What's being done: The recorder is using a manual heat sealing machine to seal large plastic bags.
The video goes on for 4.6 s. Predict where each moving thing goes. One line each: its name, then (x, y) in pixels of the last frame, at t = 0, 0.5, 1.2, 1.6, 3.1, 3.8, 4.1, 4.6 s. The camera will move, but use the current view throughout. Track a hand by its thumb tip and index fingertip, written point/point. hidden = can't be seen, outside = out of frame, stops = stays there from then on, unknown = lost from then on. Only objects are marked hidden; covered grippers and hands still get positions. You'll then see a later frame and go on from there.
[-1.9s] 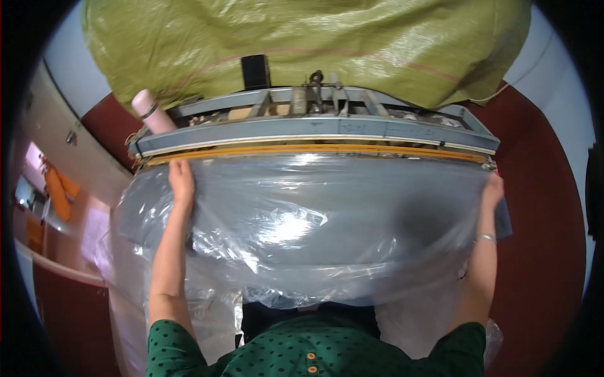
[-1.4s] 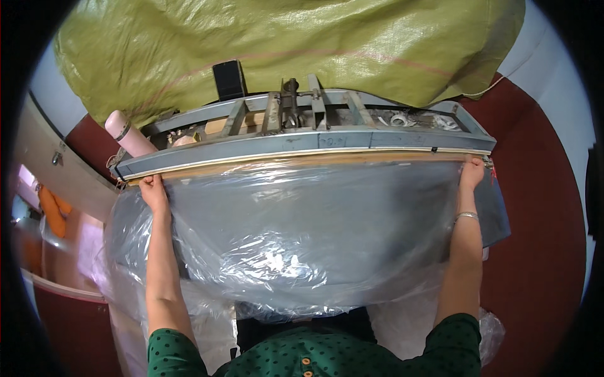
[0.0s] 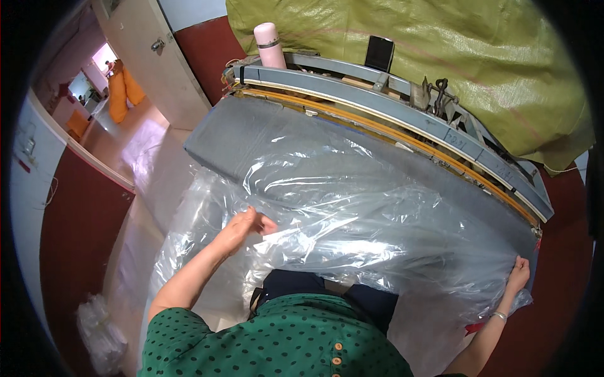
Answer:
large clear plastic bag: (363, 231) (355, 216) (365, 231) (381, 213) (367, 234) (374, 230) (332, 200) (337, 191)
left hand: (260, 214)/(276, 223) (268, 136)/(266, 115) (291, 134)/(288, 127) (291, 112)/(288, 112) (328, 137)/(318, 138) (231, 212)/(232, 212) (178, 98)/(174, 105) (250, 121)/(239, 106)
right hand: (520, 257)/(520, 263) (519, 256)/(519, 262) (519, 257)/(520, 262) (528, 252)/(525, 252) (532, 263)/(533, 262) (489, 175)/(486, 173) (528, 241)/(528, 242) (531, 257)/(533, 260)

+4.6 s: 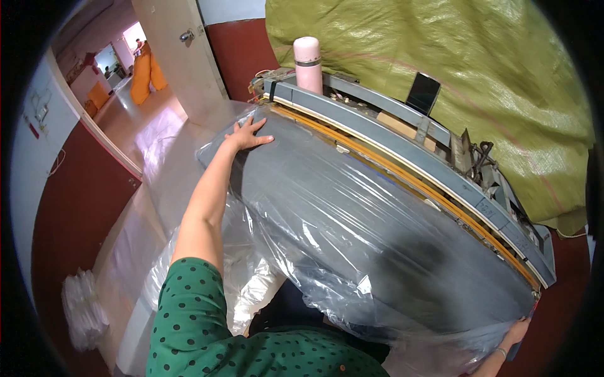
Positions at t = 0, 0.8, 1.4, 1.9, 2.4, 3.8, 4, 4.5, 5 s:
large clear plastic bag: (354, 236) (353, 210) (343, 289) (343, 289) hidden hidden hidden hidden hidden
large clear plastic bag: hidden (194, 240) (207, 285) (379, 288) (467, 253) (422, 318) (428, 320) (431, 332) (419, 329)
left hand: (273, 141)/(264, 120) (187, 217)/(187, 216) (244, 266)/(242, 264) (235, 228)/(244, 221) (100, 136)/(104, 132) (460, 272)/(455, 273) (461, 270)/(457, 271) (431, 280)/(425, 278) (367, 242)/(361, 243)
right hand: (525, 316)/(526, 319) (537, 259)/(539, 256) (233, 294)/(232, 271) (492, 302)/(496, 304) unknown

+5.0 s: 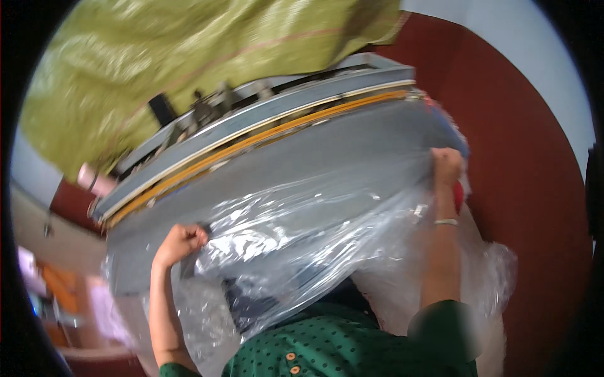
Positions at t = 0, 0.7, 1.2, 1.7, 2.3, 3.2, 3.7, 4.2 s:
large clear plastic bag: (321, 240) (283, 250) (256, 232) (250, 228) (229, 240) (278, 247) (218, 270) (226, 267)
left hand: (206, 237)/(205, 240) (190, 210)/(189, 211) (142, 202)/(145, 205) (137, 204)/(139, 206) (131, 232)/(127, 235) (217, 207)/(218, 205) (104, 271)/(101, 271) (146, 280)/(133, 274)
right hand: (435, 151)/(439, 153) (465, 125)/(460, 124) (359, 100)/(358, 105) (375, 98)/(380, 100) (246, 155)/(247, 150) (389, 127)/(396, 131) (396, 124)/(404, 129) (400, 123)/(407, 127)

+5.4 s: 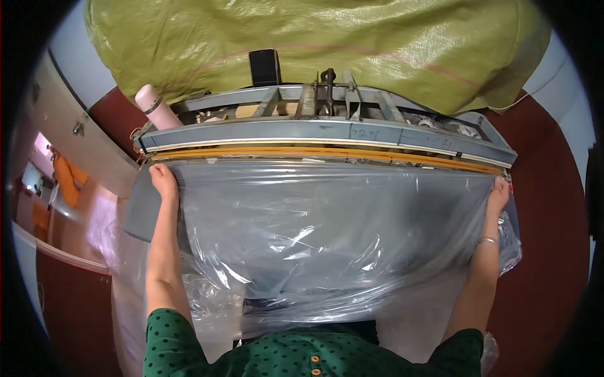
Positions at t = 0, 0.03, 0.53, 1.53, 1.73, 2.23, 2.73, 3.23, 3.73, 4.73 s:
large clear plastic bag: (326, 240) (326, 240) (296, 244) (296, 243) (319, 240) (333, 228) (332, 232) (350, 248) (273, 248) (242, 296)
left hand: (162, 164)/(163, 167) (161, 164)/(163, 166) (163, 176)/(165, 179) (162, 179)/(164, 182) (155, 166)/(154, 167) (158, 154)/(159, 160) (161, 157)/(160, 159) (272, 316)/(274, 300) (125, 239)/(127, 235) (226, 217)/(214, 217)
right hand: (498, 179)/(496, 183) (497, 176)/(495, 180) (503, 183)/(502, 185) (509, 196)/(508, 193) (497, 181)/(496, 182) (487, 167)/(489, 172) (498, 172)/(502, 172) (511, 245)/(512, 243) (408, 160)/(405, 166) (244, 230)/(236, 200)

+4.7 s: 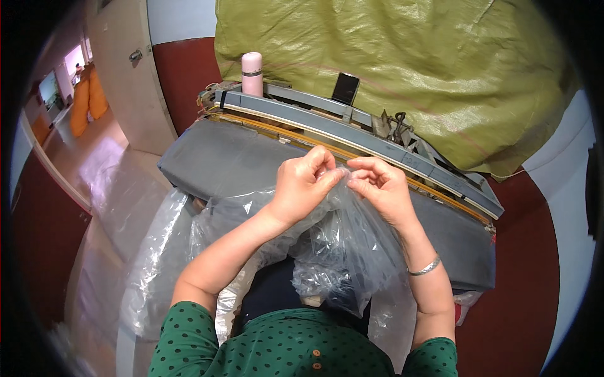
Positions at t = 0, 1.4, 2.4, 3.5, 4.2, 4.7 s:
large clear plastic bag: (321, 240) (298, 229) (310, 236) (394, 262) (328, 248) (324, 248)
left hand: (340, 172)/(329, 170) (200, 164)/(189, 151) (199, 168)/(201, 137) (377, 311)/(383, 320) (216, 214)/(218, 209) (226, 173)/(232, 162)
right hand: (352, 185)/(350, 164) (494, 259)/(493, 262) (489, 256)/(488, 260) (485, 250)/(482, 253) (489, 251)/(486, 256) (490, 252)/(487, 259)

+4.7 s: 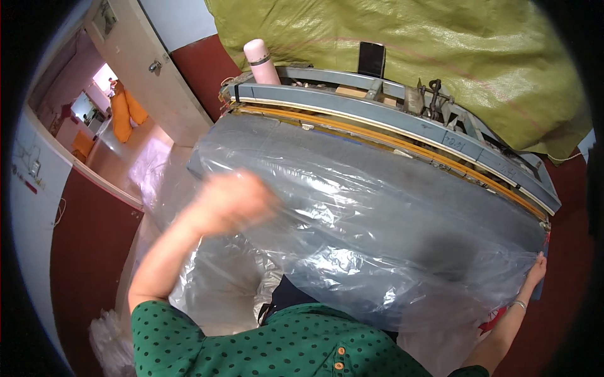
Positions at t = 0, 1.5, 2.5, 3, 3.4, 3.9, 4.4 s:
large clear plastic bag: (354, 245) (379, 233) (396, 224) (368, 227) (317, 235) (362, 260) (363, 237)
left hand: (229, 176)/(236, 164) (275, 126)/(275, 127) (264, 111)/(264, 113) (274, 146)/(275, 146) (251, 183)/(253, 180) (235, 234)/(239, 231) (204, 131)/(204, 129)
right hand: (542, 252)/(538, 260) (554, 255)/(554, 252) (541, 212)/(537, 213) (559, 242)/(565, 240) (321, 167)/(327, 153) (547, 257)/(547, 254) (549, 283)/(547, 284)

